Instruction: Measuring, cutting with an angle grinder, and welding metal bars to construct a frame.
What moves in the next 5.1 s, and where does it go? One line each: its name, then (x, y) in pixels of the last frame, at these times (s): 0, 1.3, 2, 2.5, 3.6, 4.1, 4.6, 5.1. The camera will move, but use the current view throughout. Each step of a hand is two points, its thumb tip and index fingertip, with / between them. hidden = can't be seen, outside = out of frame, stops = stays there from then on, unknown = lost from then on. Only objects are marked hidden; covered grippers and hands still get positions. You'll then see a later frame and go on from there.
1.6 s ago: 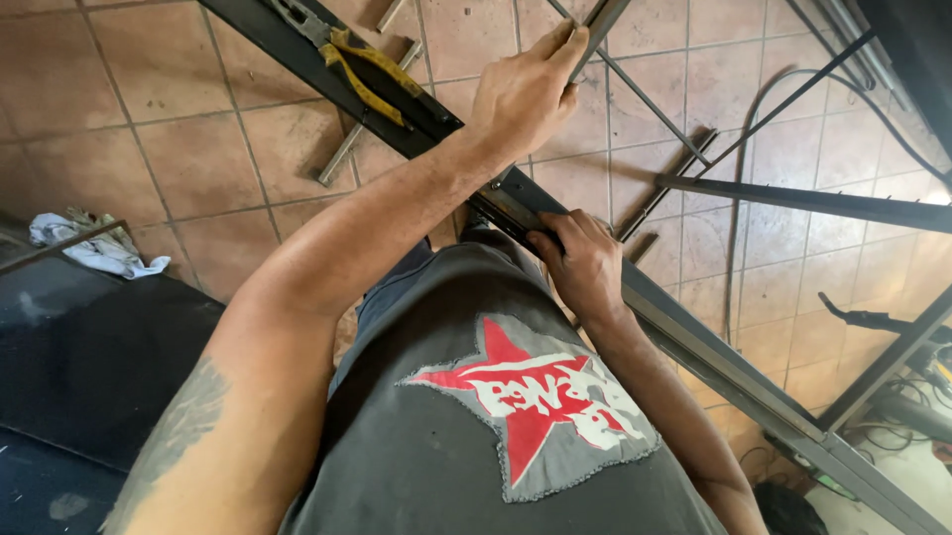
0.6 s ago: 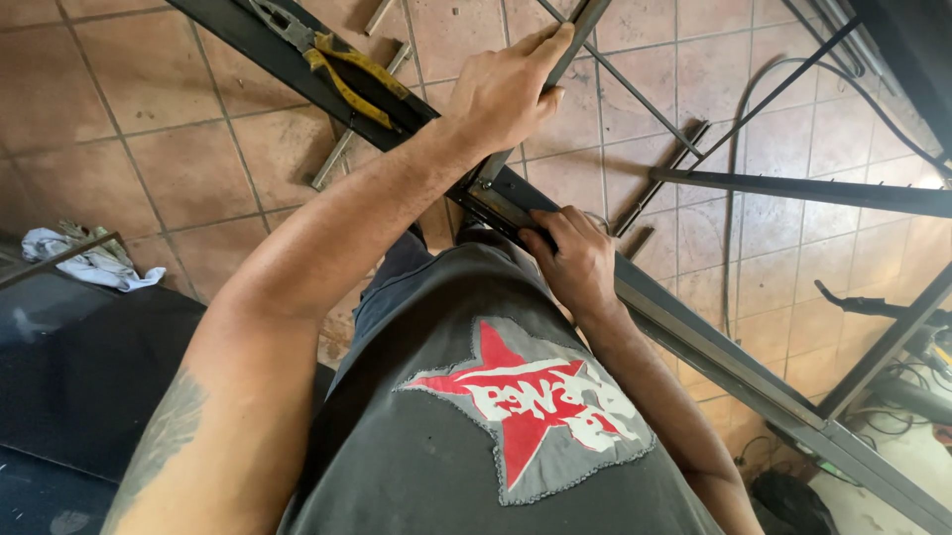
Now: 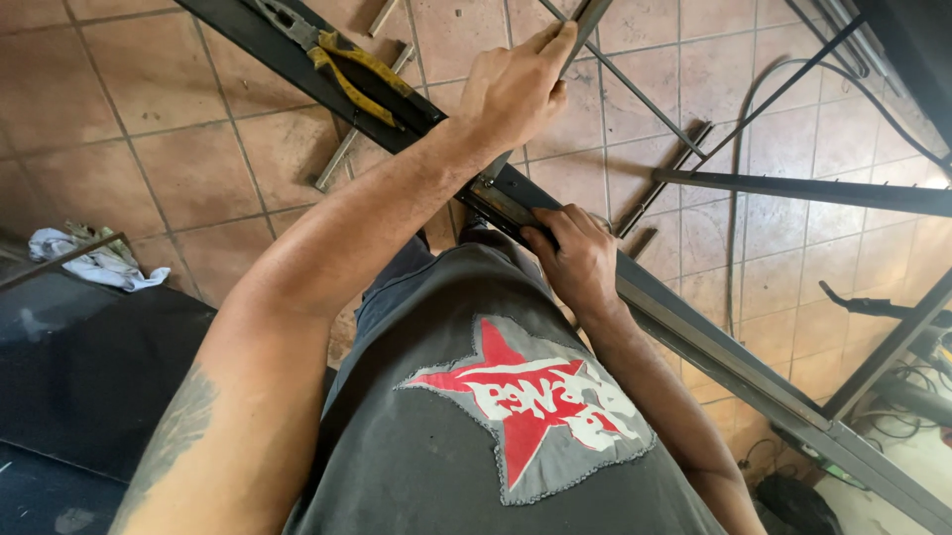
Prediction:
black MIG welding torch: (878, 308) (878, 308) (878, 308) (878, 308) outside (802, 479) (543, 501) (575, 420)
left hand: (562, 79)/(571, 20) (583, 92)/(587, 17) (808, 385)/(821, 371) (909, 486)/(911, 483) outside outside outside (626, 531)/(596, 517)
right hand: (527, 228)/(538, 215) (580, 260)/(600, 237) (922, 402)/(932, 398) (915, 467)/(920, 460) outside (874, 508)/(860, 507) outside outside/(599, 497)

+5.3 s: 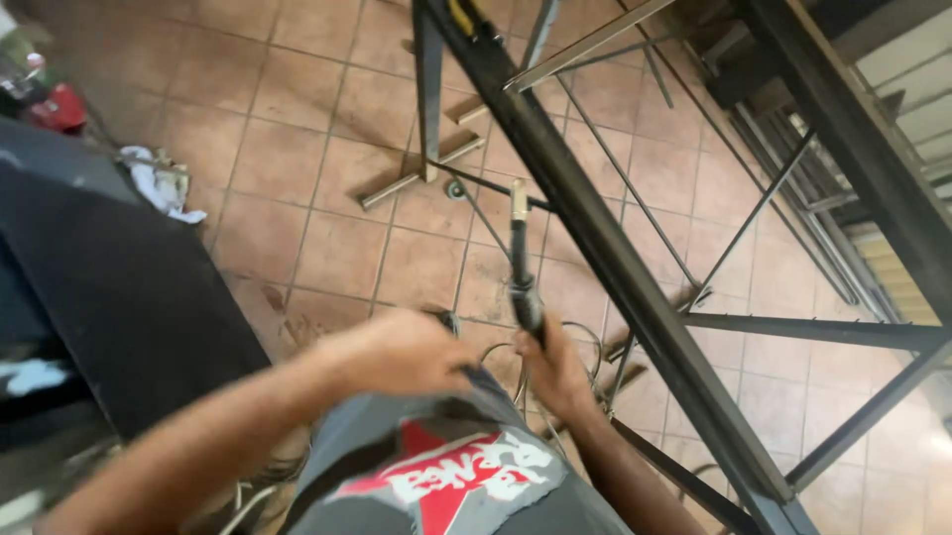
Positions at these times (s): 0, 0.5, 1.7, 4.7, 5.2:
black MIG welding torch: (524, 290) (554, 281) (447, 226) (497, 214) (496, 218)
left hand: (477, 385)/(452, 369) (509, 58)/(543, 80) (527, 109)/(543, 114) unknown
right hand: (522, 341)/(527, 323) (532, 256)/(536, 255) (447, 152)/(431, 172) (490, 133)/(475, 157) (491, 136)/(476, 161)

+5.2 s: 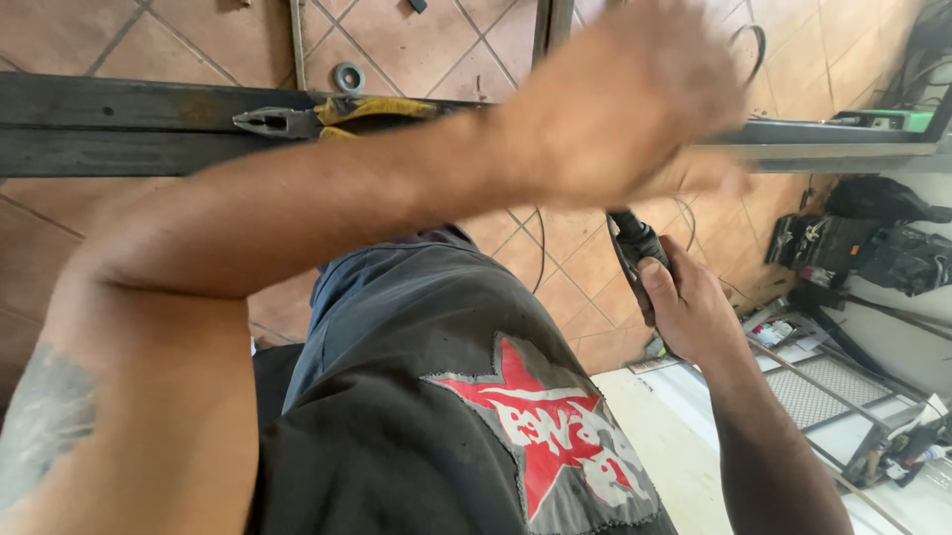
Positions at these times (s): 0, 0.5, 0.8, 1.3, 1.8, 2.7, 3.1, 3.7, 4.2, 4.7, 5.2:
black MIG welding torch: (634, 241) (632, 276) (627, 270) (622, 259) (610, 258) (608, 265) (598, 270) (670, 306) (839, 465) (883, 429) outside
left hand: (749, 196)/(694, 132) (677, 242)/(646, 204) (670, 246)/(663, 191) (633, 79)/(578, 94) (623, 63)/(638, 66) (625, 67)/(632, 69) (637, 115)/(645, 127) (696, 285)/(691, 289) (653, 384)/(660, 378) (761, 395)/(755, 388) (865, 279)/(858, 271)
right hand: (647, 260)/(648, 284) (639, 256)/(639, 296) (639, 257)/(635, 309) (636, 287)/(632, 304) (619, 278)/(615, 291) (614, 296)/(606, 296) (593, 298)/(578, 292) (660, 323)/(644, 317) (853, 492)/(829, 436) (883, 434)/(877, 418) outside

